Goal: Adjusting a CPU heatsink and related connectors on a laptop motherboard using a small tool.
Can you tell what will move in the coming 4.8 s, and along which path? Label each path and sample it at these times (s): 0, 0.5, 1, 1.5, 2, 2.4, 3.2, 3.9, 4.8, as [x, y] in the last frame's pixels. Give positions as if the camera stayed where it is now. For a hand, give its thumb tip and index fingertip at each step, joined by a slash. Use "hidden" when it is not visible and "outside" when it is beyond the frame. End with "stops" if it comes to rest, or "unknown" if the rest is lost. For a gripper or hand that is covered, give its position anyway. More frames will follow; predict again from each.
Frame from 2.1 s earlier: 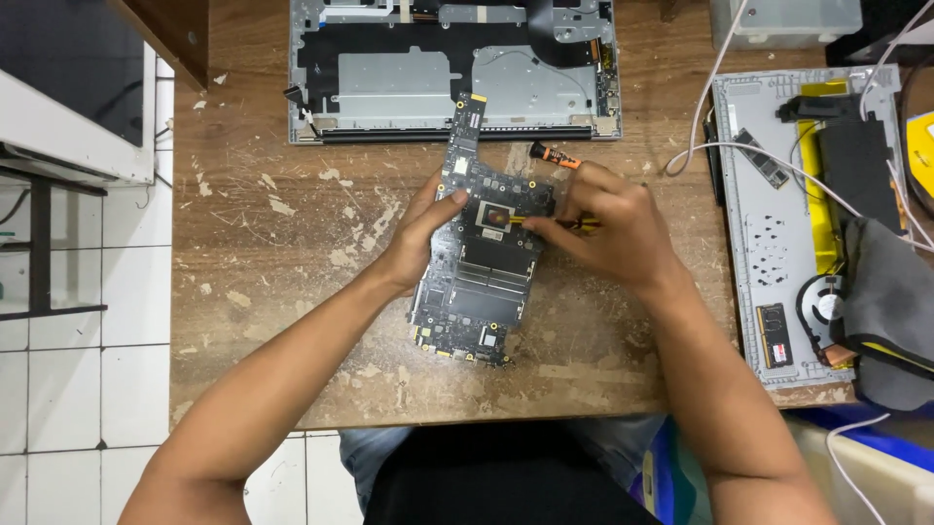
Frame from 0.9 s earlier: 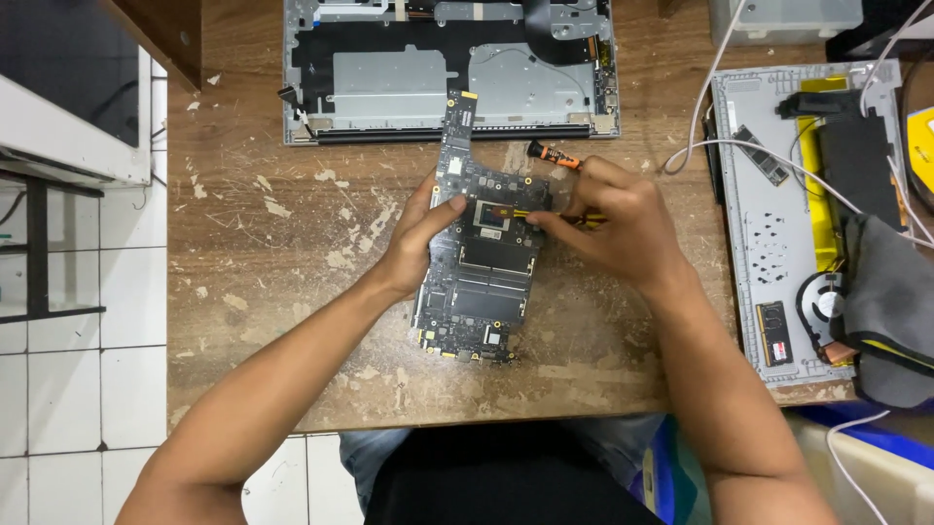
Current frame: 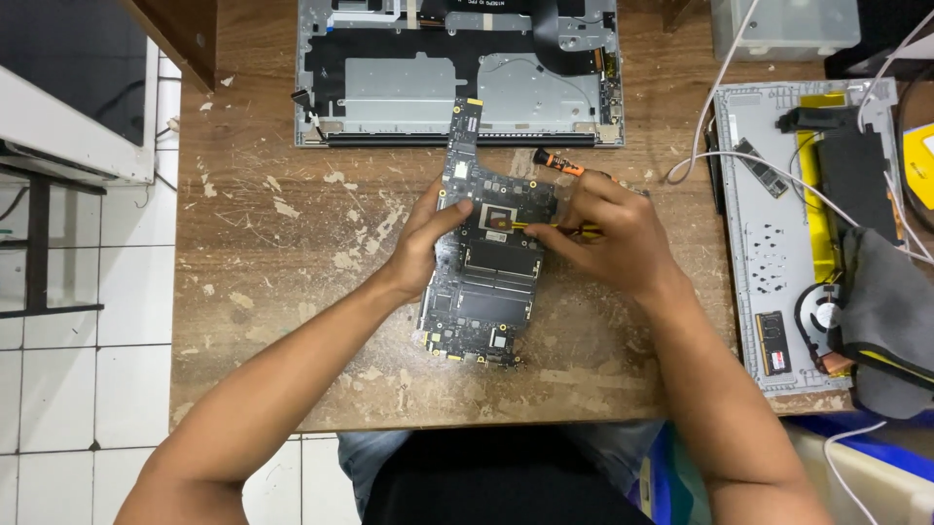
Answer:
small yellow-handled brush tool: [547, 227] [538, 227] [539, 223] [542, 231] [538, 234] [541, 220] [528, 231] [534, 228] [543, 214]
left hand: [453, 208]/[463, 175] [459, 213]/[467, 177] [460, 224]/[469, 185] [460, 225]/[469, 187] [461, 226]/[471, 187] [461, 223]/[471, 185] [462, 222]/[471, 185] [463, 223]/[471, 186] [469, 210]/[480, 175]

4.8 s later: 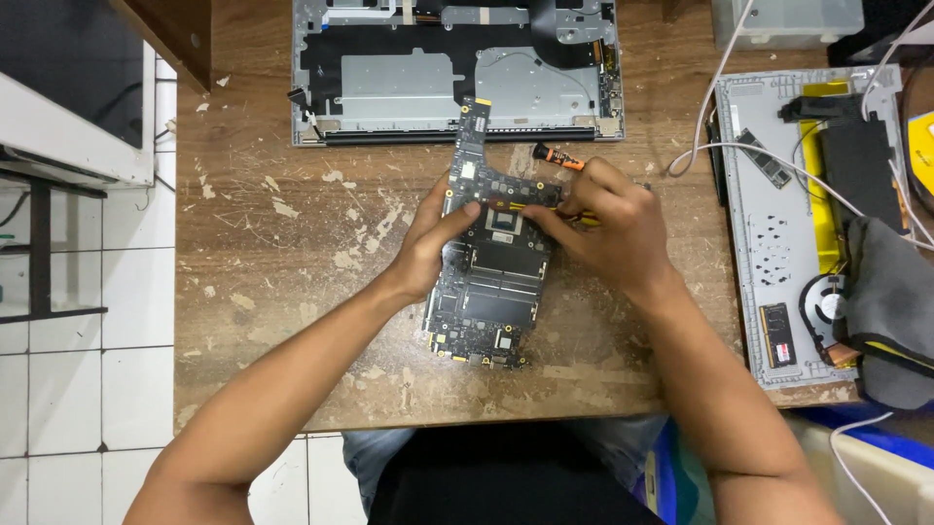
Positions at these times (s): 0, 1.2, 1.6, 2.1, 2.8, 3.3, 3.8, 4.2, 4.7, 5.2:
small yellow-handled brush tool: [543, 210] [529, 226] [530, 217] [536, 211] [556, 223] [525, 225] [534, 216] [538, 214] [544, 206] [544, 203]
left hand: [469, 208]/[479, 172] [459, 218]/[464, 176] [458, 218]/[466, 179] [448, 210]/[458, 176] [446, 209]/[441, 169] [459, 207]/[451, 171] [472, 207]/[464, 178] [484, 207]/[476, 185] [492, 212]/[477, 184] [484, 205]/[473, 180]
right hand: [534, 207]/[573, 218] [510, 218]/[556, 229] [516, 210]/[559, 227] [530, 205]/[572, 218] [541, 223]/[580, 225] [516, 223]/[554, 225] [520, 214]/[553, 214] [523, 212]/[548, 204] [537, 206]/[573, 195] [531, 201]/[569, 198]

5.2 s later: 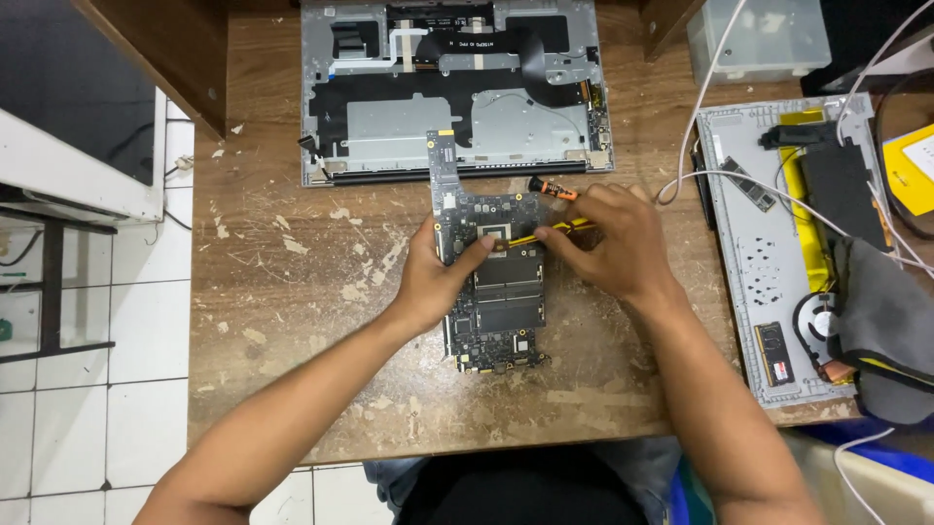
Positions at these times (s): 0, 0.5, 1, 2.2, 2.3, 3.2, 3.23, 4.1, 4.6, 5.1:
small yellow-handled brush tool: [541, 235] [543, 237] [550, 220] [546, 231] [546, 233] [532, 232] [532, 232] [534, 238] [561, 230] [564, 232]
left hand: [485, 238]/[473, 215] [470, 239]/[466, 217] [470, 240]/[467, 215] [470, 251]/[473, 216] [471, 251]/[474, 216] [470, 256]/[478, 215] [469, 256]/[478, 215] [474, 254]/[478, 209] [469, 251]/[474, 216] [478, 258]/[469, 219]
right hand: [529, 233]/[565, 229] [539, 233]/[569, 224] [548, 218]/[575, 216] [543, 234]/[563, 234] [545, 235]/[563, 234] [531, 234]/[558, 231] [529, 233]/[556, 230] [531, 235]/[560, 238] [557, 230]/[588, 232] [558, 230]/[585, 234]

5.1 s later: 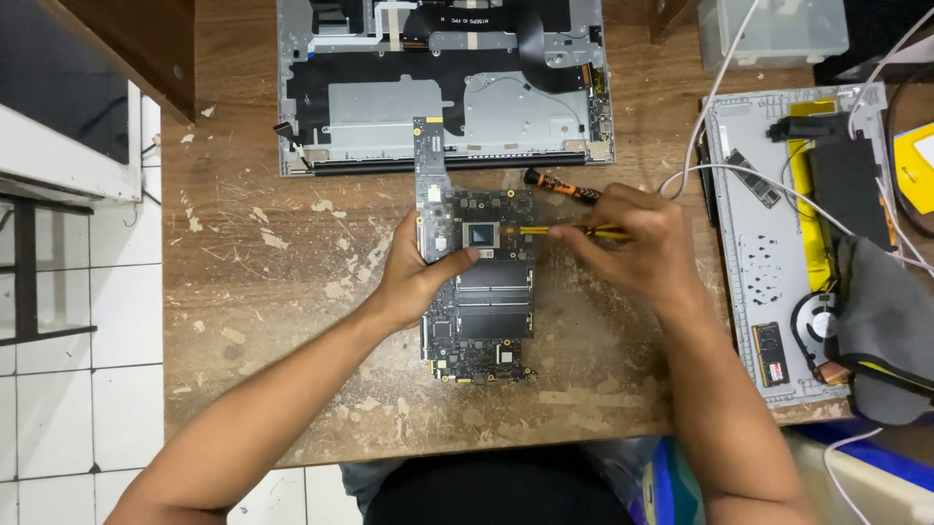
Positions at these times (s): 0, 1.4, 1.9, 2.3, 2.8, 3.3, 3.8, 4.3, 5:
black laptop motherboard: [477, 274] [482, 273] [483, 276] [483, 273] [480, 278] [481, 278] [485, 282] [483, 294] [476, 309]
small yellow-handled brush tool: [562, 230] [560, 239] [574, 240] [562, 237] [541, 240] [551, 238] [527, 240] [534, 248] [523, 269]
left hand: [471, 256]/[462, 215] [485, 254]/[466, 213] [485, 253]/[470, 219] [479, 250]/[466, 218] [461, 256]/[460, 215] [456, 253]/[463, 215] [472, 259]/[482, 228] [464, 256]/[453, 259] [436, 269]/[413, 303]
right hand: [556, 229]/[584, 233] [551, 244]/[579, 242] [569, 238]/[600, 239] [557, 242]/[586, 239] [538, 240]/[568, 241] [546, 234]/[575, 237] [527, 240]/[553, 240] [533, 249]/[556, 249] [518, 269]/[545, 265]

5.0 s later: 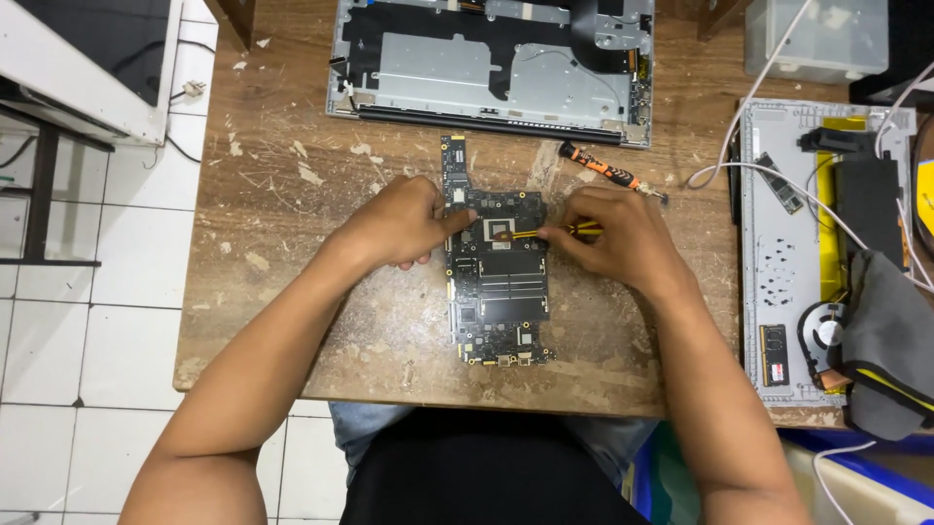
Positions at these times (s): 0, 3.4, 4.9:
right hand: [543, 231]/[569, 231] [534, 234]/[569, 235] [539, 270]/[538, 199]

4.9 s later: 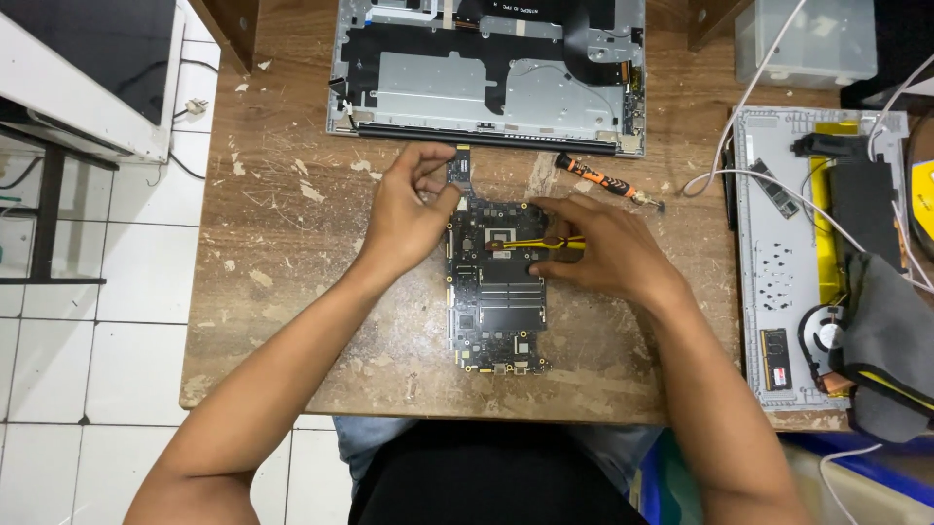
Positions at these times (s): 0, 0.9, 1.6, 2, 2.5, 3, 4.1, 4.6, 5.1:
small yellow-handled brush tool: [537, 244] [547, 226] [582, 215] [576, 222] [562, 223] [545, 228] [544, 231] [547, 220] [556, 223]
left hand: [452, 192]/[452, 155] [440, 186]/[424, 148] [506, 243]/[508, 208] [501, 232]/[492, 204] [498, 229]/[489, 208] [504, 222]/[495, 203] [483, 232]/[485, 204] [492, 216]/[493, 209] [495, 220]/[485, 203]
right hand: [536, 276]/[532, 205] [544, 281]/[540, 216] [545, 258]/[557, 187] [556, 241]/[564, 202] [557, 218]/[570, 224] [544, 225]/[557, 232] [536, 229]/[562, 235] [545, 218]/[570, 221] [544, 220]/[575, 225]

